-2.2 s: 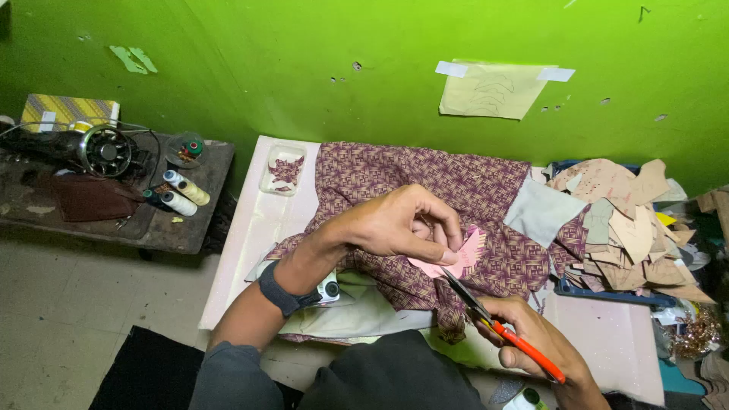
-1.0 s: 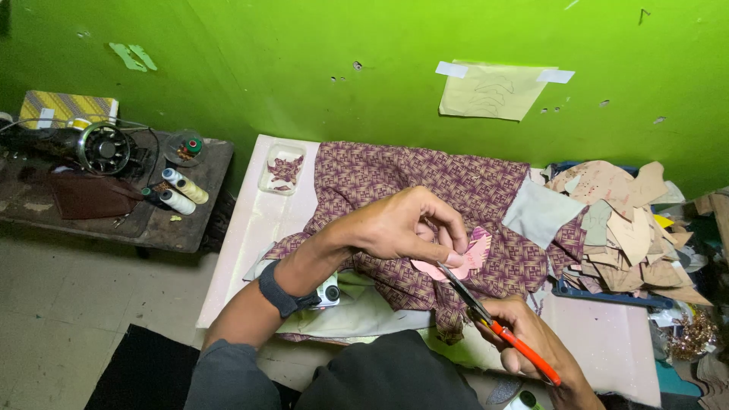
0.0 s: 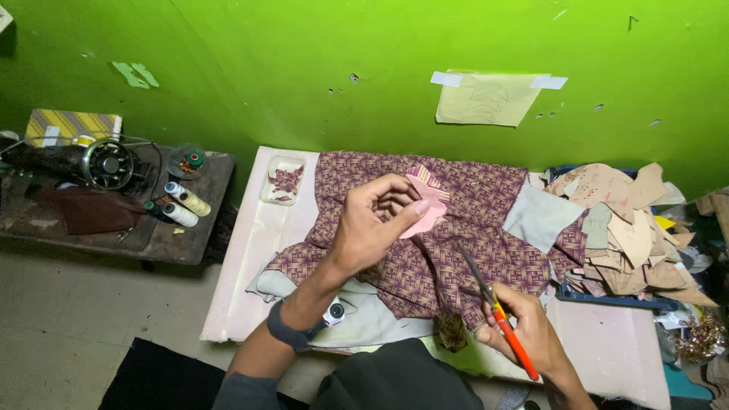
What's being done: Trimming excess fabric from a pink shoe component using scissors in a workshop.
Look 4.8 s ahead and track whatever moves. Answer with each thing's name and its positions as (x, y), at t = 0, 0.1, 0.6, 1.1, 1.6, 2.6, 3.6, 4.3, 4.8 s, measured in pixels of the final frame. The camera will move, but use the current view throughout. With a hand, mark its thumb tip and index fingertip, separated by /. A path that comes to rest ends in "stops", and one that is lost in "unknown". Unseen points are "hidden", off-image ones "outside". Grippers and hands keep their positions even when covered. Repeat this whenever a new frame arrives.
scissors with red and yellow handles: (494, 305) (498, 297) (484, 296) (485, 298) (483, 297) (491, 286) (493, 295) (495, 305) (497, 308)
pink shoe pattern template: (429, 211) (431, 215) (450, 232) (453, 240) (456, 242) (461, 242) (465, 248) (453, 251) (454, 257)
small purple patterned fabric piece: (426, 180) (422, 187) (434, 215) (440, 223) (440, 227) (445, 229) (444, 228) (446, 223) (450, 227)
left hand: (424, 207)/(420, 200) (425, 215)/(418, 204) (442, 234)/(438, 219) (448, 241)/(445, 232) (448, 244)/(446, 232) (450, 246)/(447, 238) (456, 250)/(454, 238) (449, 251)/(444, 246) (449, 256)/(445, 252)
right hand: (473, 334)/(492, 316) (480, 320)/(485, 305) (488, 327)/(473, 310) (478, 328)/(479, 311) (473, 330)/(477, 309) (477, 312)/(483, 309) (496, 336)/(491, 321) (501, 343)/(497, 324) (497, 345)/(503, 328)

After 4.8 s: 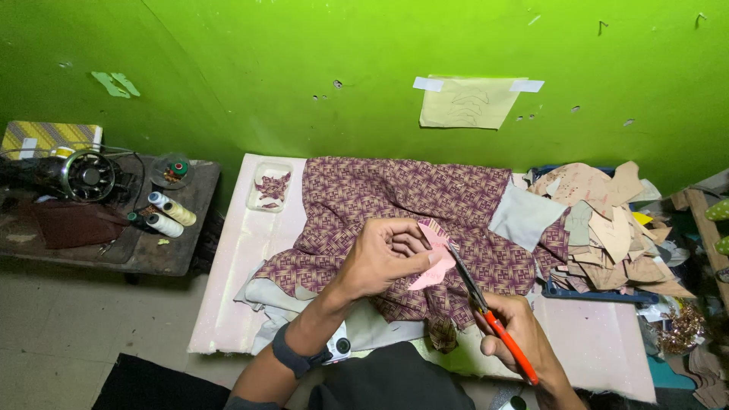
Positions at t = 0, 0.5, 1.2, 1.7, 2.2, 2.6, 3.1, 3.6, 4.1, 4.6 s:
pink shoe pattern template: (440, 260) (436, 266) (440, 268) (448, 273) (453, 273) (457, 271) (458, 272) (458, 272) (454, 275) (451, 279)
small purple patterned fabric piece: (435, 230) (442, 238) (445, 237) (456, 245) (457, 238) (456, 238) (452, 237) (450, 238) (456, 244) (459, 250)
left hand: (435, 259)/(431, 255) (433, 264)/(423, 262) (438, 262)/(429, 260) (447, 268)/(444, 266) (452, 268)/(451, 265) (456, 263)/(455, 265) (454, 266)/(455, 265) (455, 266)/(456, 265) (455, 271)/(448, 272) (448, 275)/(444, 275)
right hand: (485, 344)/(491, 328) (478, 358)/(493, 323) (469, 350)/(503, 320) (480, 354)/(480, 318) (487, 350)/(470, 310) (484, 344)/(473, 310) (483, 341)/(467, 301) (480, 347)/(481, 316) (498, 353)/(494, 323) (499, 357)/(498, 324)

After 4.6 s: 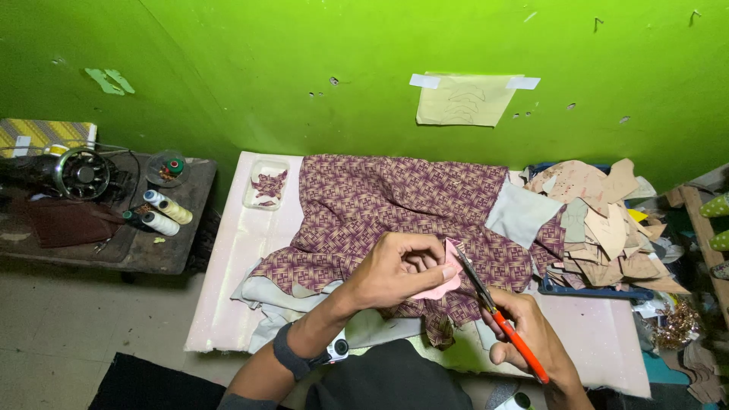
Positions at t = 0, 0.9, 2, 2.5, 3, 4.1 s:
scissors with red and yellow handles: (493, 309) (489, 312) (483, 306) (487, 309) (491, 314) (539, 278)
pink shoe pattern template: (450, 277) (447, 284) (455, 288) (453, 291) (448, 298) (457, 271)
left hand: (447, 272)/(443, 273) (448, 280)/(442, 281) (458, 283)/(450, 281) (457, 284)/(445, 286) (449, 297)/(445, 296) (460, 270)/(454, 269)
right hand: (497, 354)/(496, 322) (494, 366)/(500, 326) (497, 350)/(479, 319) (495, 354)/(493, 328) (509, 365)/(484, 330) (496, 295)/(516, 301)

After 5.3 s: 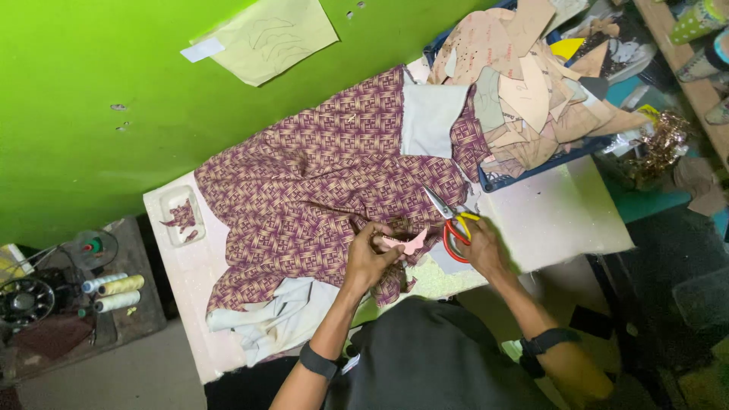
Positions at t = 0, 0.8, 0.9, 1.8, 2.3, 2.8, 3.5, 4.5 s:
scissors with red and yellow handles: (451, 219) (451, 243) stops
pink shoe pattern template: (410, 244) (418, 243) (418, 246) (420, 250) (422, 251) (430, 253) (464, 283) (576, 383)
small purple patterned fabric piece: (393, 241) hidden hidden (414, 252) (418, 252) (393, 228) (395, 262) (377, 268)
left hand: (400, 247)/(393, 234) (400, 243)/(398, 237) (397, 241)/(400, 237) (421, 257)/(422, 249) (412, 249)/(416, 244) (374, 228)/(378, 228) (378, 255)/(383, 255) (362, 263)/(364, 259)
right hand: (457, 241)/(462, 217) (430, 238)/(427, 227) (431, 242)/(427, 234) (429, 268)/(424, 240) (427, 267)/(426, 238) (440, 277)/(444, 275) (472, 314)/(459, 296) (396, 266)/(394, 261)

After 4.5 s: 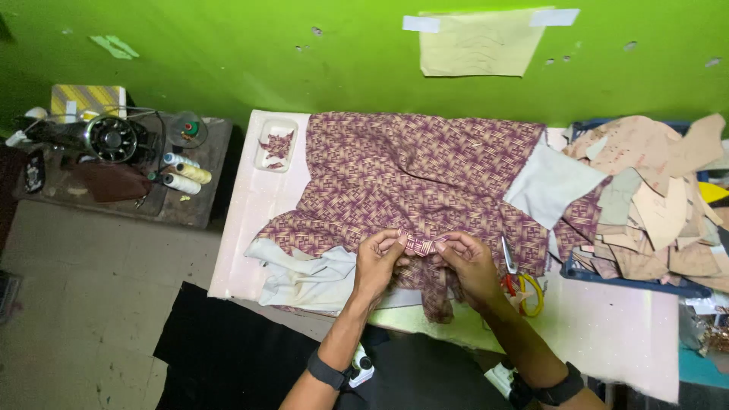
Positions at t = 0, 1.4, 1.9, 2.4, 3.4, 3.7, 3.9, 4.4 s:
pink shoe pattern template: (522, 298) (522, 298) (522, 298) (522, 298) (472, 293) (460, 302) (440, 304) (431, 308)
small purple patterned fabric piece: (420, 246) (403, 188) hidden hidden hidden hidden hidden hidden
large purple patterned fabric sheet: (416, 194) (416, 194) (536, 281) (392, 255) (365, 257) (371, 264) (382, 263) (388, 247)
left hand: (405, 240)/(407, 236) (379, 223)/(374, 207) (398, 290)/(402, 273) (365, 306)/(362, 288) (378, 318)/(382, 307) (362, 320)/(366, 310) stops
right hand: (440, 247)/(438, 241) (419, 217)/(431, 195) (458, 280)/(462, 259) (439, 300)/(442, 283) (473, 302)/(476, 283) (469, 300)/(472, 288) (461, 309)/(461, 301) (442, 312)/(430, 294)

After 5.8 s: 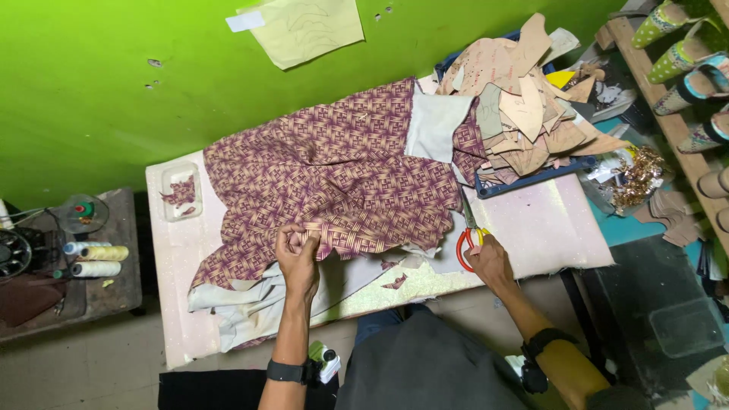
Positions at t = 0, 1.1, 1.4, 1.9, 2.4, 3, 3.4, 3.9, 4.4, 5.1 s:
pink shoe pattern template: (475, 249) (427, 192) (434, 205) (420, 213) (374, 228) (384, 220) (376, 234) (393, 219) (376, 235) (407, 218)
large purple patterned fabric sheet: (330, 182) (313, 186) (308, 194) (315, 192) stops
left hand: (317, 235)/(302, 230) (333, 241)/(352, 261) (329, 236)/(356, 220) (361, 240)/(362, 228) (345, 239)/(361, 229) (322, 236)/(347, 221) (337, 236)/(359, 231) (311, 235)/(346, 219) (353, 243)/(365, 235) (348, 240)/(362, 226)
right hand: (471, 249)/(483, 243) (395, 198)/(406, 199) (396, 216)/(398, 214) (410, 240)/(412, 200) (387, 227)/(377, 225) (391, 216)/(386, 210) (383, 231)/(376, 222) (399, 215)/(397, 214) (380, 229)/(376, 222) (414, 210)/(404, 209)

